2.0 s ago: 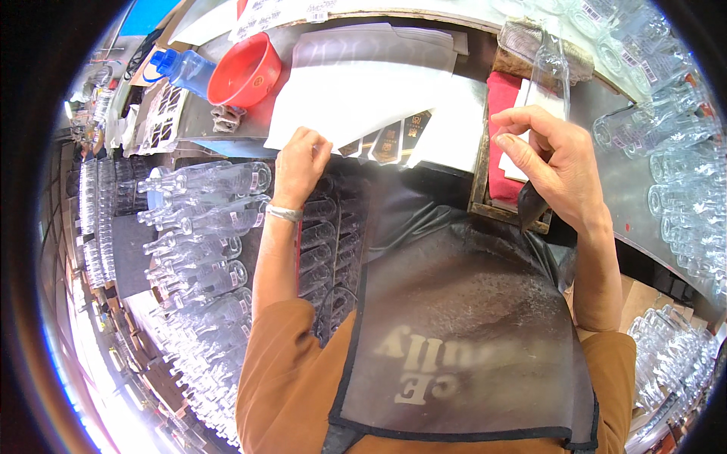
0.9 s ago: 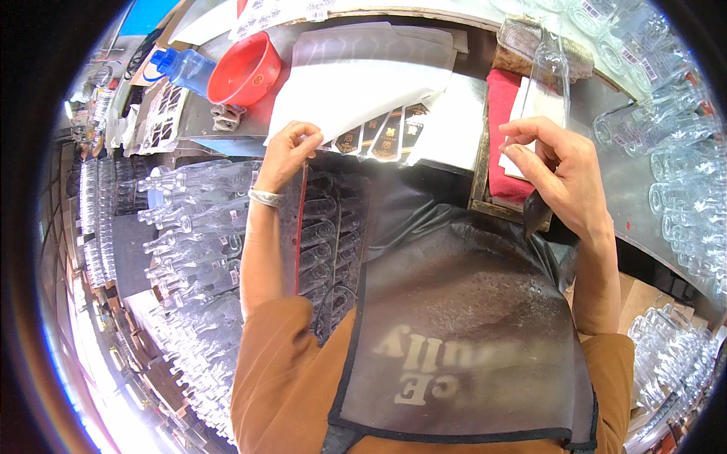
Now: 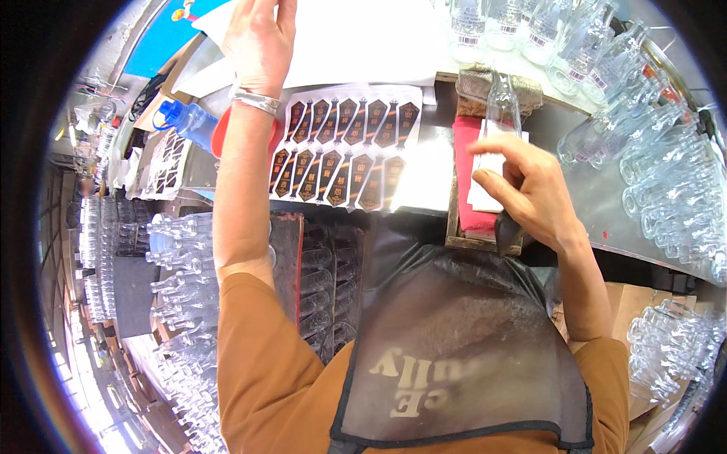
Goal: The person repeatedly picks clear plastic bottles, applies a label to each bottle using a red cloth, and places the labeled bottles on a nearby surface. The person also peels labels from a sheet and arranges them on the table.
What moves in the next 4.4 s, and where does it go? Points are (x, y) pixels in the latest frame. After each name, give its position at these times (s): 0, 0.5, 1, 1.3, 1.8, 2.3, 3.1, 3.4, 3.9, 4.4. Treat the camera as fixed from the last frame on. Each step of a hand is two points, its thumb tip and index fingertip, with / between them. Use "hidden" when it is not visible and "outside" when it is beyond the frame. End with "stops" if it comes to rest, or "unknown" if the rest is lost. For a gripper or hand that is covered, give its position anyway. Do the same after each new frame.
white cover paper sheet: (346, 40) (445, 77) hidden hidden hidden hidden hidden hidden hidden hidden
black rubber squeegee: (507, 230) (643, 202) (703, 188) (679, 187) (633, 214) (613, 213) (575, 220) (541, 207) (524, 224) (523, 221)
clear bottle: (501, 123) (501, 123) (501, 123) (501, 123) (501, 123) (501, 123) (501, 123) (501, 123) (512, 132) (511, 134)
black and gold tie-shaped label: (338, 184) (338, 184) (338, 184) (338, 184) (341, 182) (342, 181) (558, 107) (571, 120) (553, 119) (553, 123)
left hand: outside outside (249, 121)/(242, 126) (244, 108)/(246, 119) (351, 125)/(347, 148) (330, 210)/(331, 196) (499, 158)/(500, 153) (498, 148)/(500, 123) (501, 149)/(506, 108) (500, 146)/(506, 103)
right hand: (482, 169)/(477, 144) (514, 30)/(510, 38) unknown

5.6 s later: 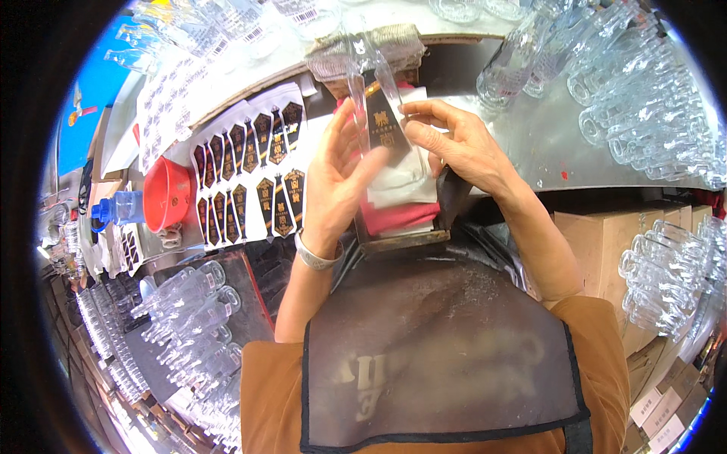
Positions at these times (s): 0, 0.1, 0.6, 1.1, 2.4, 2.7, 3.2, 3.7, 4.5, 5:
black rubber squeegee: (450, 195) (453, 171) (430, 133) (447, 122) (424, 164) (390, 142) (394, 224) (427, 152) (438, 47) (430, 114)
black and gold tie-shaped label: (384, 123) (385, 124) (386, 125) (389, 124) (391, 119) (390, 141) (394, 124) (383, 125) stops
left hand: (385, 153)/(349, 103) (386, 152)/(350, 103) (390, 154)/(354, 104) (392, 153)/(351, 104) (395, 154)/(356, 104) (406, 187)/(348, 116) (396, 193)/(350, 127) (388, 194)/(344, 128) (357, 60)/(361, 88) (347, 55)/(377, 79)
right hand: (406, 126)/(403, 109) (407, 98)/(400, 95) (368, 65)/(389, 92) (437, 52)/(414, 84) (423, 150)/(401, 140) (389, 132)/(367, 123) (409, 194)/(375, 182) (439, 183)/(420, 165) (447, 28)/(431, 16) (372, 54)/(384, 88)

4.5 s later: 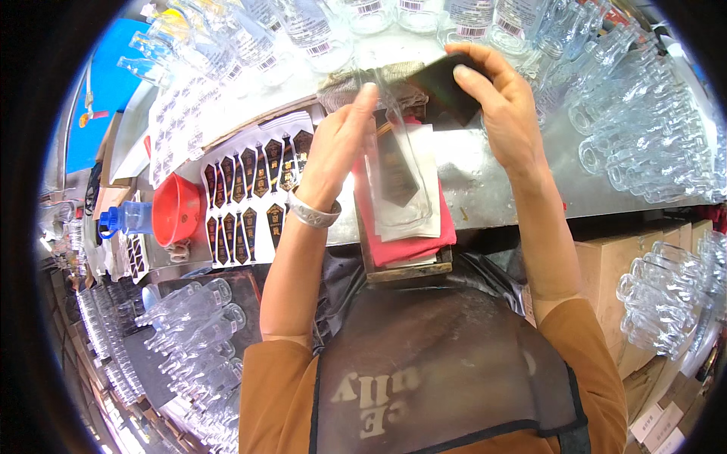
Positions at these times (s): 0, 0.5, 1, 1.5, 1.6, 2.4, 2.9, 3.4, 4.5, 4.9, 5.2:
black rubber squeegee: (446, 86) (437, 151) (437, 158) (474, 165) (469, 166) (425, 234) (411, 116) (444, 97) (450, 216) (459, 258) (464, 255)
left hand: (369, 95)/(371, 121) (359, 89)/(387, 113) (358, 97)/(386, 110) (390, 187)/(357, 144) (394, 191)/(363, 148) (413, 225)/(360, 157) (413, 233)/(365, 161) (375, 100)/(382, 116) (419, 215)/(360, 146) (409, 224)/(366, 162) (239, 156)/(203, 138)
right hand: (455, 68)/(441, 54) (384, 92)/(394, 123) (381, 99)/(393, 127) (479, 112)/(450, 124) (478, 122)/(453, 125) (435, 229)/(411, 221) (419, 111)/(403, 87) (453, 78)/(441, 56) (462, 199)/(443, 190) (427, 209)/(431, 177) (454, 202)/(454, 173)

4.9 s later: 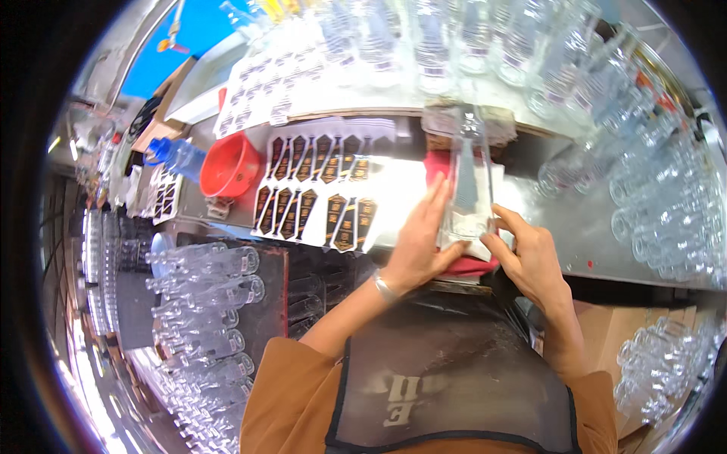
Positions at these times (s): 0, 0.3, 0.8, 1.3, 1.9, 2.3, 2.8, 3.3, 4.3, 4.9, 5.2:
black rubber squeegee: (503, 284) (507, 282) (514, 280) (510, 278) (506, 276) (492, 252) (489, 253) (517, 228) (473, 194) (443, 217) (446, 210)
clear bottle: (469, 176) (471, 172) (471, 172) (467, 171) (471, 177) (469, 181) (471, 179) (476, 176) (471, 168) (471, 158) (469, 159)
clear barcode label: hidden hidden (268, 113) (461, 144) (465, 178) (462, 177) (461, 177) (467, 180) hidden hidden hidden
left hand: (466, 245)/(448, 180) (320, 138)/(294, 107) (275, 126)/(274, 119) (450, 165)/(454, 154) (470, 199)/(474, 153) (465, 191)/(469, 155) (466, 197)/(468, 156) (465, 198)/(469, 156) (466, 239)/(434, 166) (467, 240)/(425, 169) (459, 239)/(424, 171)
right hand: (489, 234)/(496, 209) (508, 236)/(513, 211) (500, 246)/(509, 206) (474, 241)/(486, 196) (495, 226)/(499, 190) (482, 193)/(484, 174) (478, 197)/(483, 178) (526, 178)/(510, 184) (487, 211)/(480, 201) (467, 195)/(464, 183) (465, 213)/(466, 199)

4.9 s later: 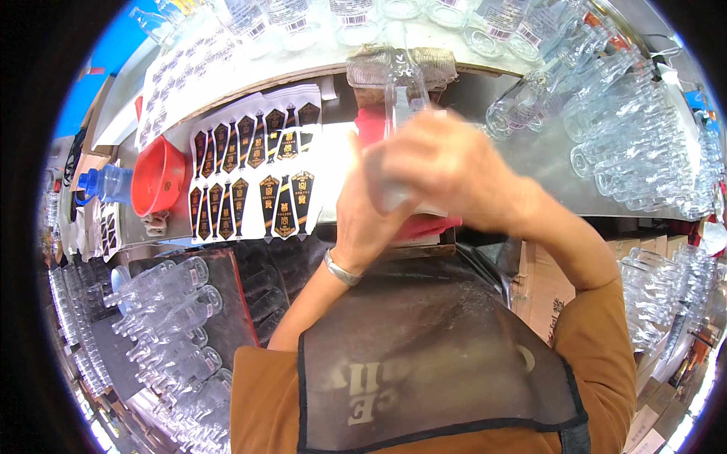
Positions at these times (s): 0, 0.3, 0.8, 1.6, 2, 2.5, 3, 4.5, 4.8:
black rubber squeegee: (384, 179) (386, 170) (447, 102) (468, 104) (558, 196) (581, 153) (617, 200) (447, 237) (460, 231)
clear bottle: (406, 108) (403, 110) (393, 129) (384, 138) (490, 149) (554, 125) stops
clear bottle: (609, 145) (609, 145) (609, 145) (609, 145) (609, 145) (612, 155) (615, 165) (406, 124) (409, 126)
clear barcode label: hidden hidden (389, 137) (386, 141) (486, 157) (555, 141) (557, 139) hidden hidden
left hand: (416, 198)/(354, 129) (406, 199)/(354, 132) (388, 198)/(373, 147) (370, 93)/(380, 93) (454, 184)/(429, 114) (443, 193)/(439, 144) (442, 201)/(440, 158) (393, 161)/(378, 123) (369, 168)/(358, 135)
right hand: (407, 148)/(402, 135) (408, 170)/(407, 154) (457, 116)/(455, 100) (456, 45)/(446, 45) (554, 118)/(553, 97) (584, 96)/(598, 85) (630, 150)/(638, 148) (422, 178)/(431, 140) (437, 176)/(446, 142)

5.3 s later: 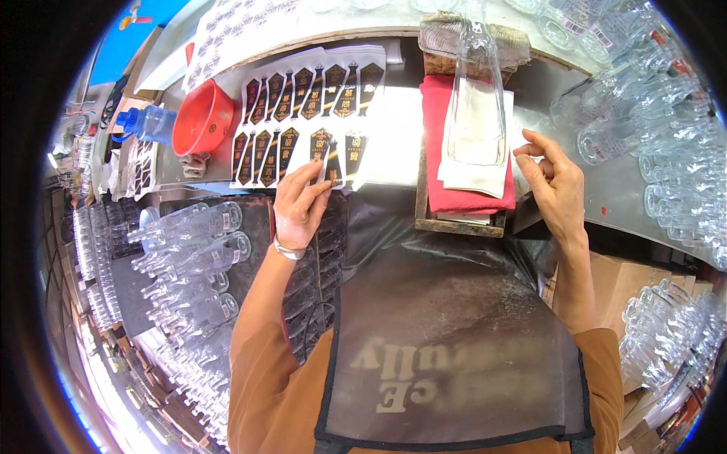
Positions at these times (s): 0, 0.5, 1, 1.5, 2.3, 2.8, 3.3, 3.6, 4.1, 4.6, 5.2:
black rubber squeegee: (527, 216) (525, 213) (521, 184) (504, 191) (511, 200) (505, 192) (505, 191) (535, 144) (489, 56) (502, 57) (531, 72)
black and gold tie-shaped label: (333, 166) (485, 50) (495, 114) (479, 104) (480, 102) (479, 101) (479, 101) (482, 104) (480, 108) (489, 108) (481, 107)
left hand: (322, 191)/(325, 180) (451, 73)/(453, 63) (484, 111)/(486, 82) (476, 103)/(480, 57) (473, 133)/(441, 72) (465, 123)/(447, 77) (465, 123)/(446, 77) (474, 135)/(436, 75) (480, 137)/(437, 76) (478, 177)/(441, 83) (450, 60)/(447, 66)
right hand: (520, 159)/(525, 135) (521, 159)/(524, 136) (503, 121)/(501, 100) (481, 126)/(494, 95) (494, 127)/(493, 103) (485, 127)/(490, 102) (487, 127)/(489, 103) (549, 107)/(532, 108) (497, 45)/(481, 20) (511, 68)/(508, 48) (539, 34)/(512, 42)

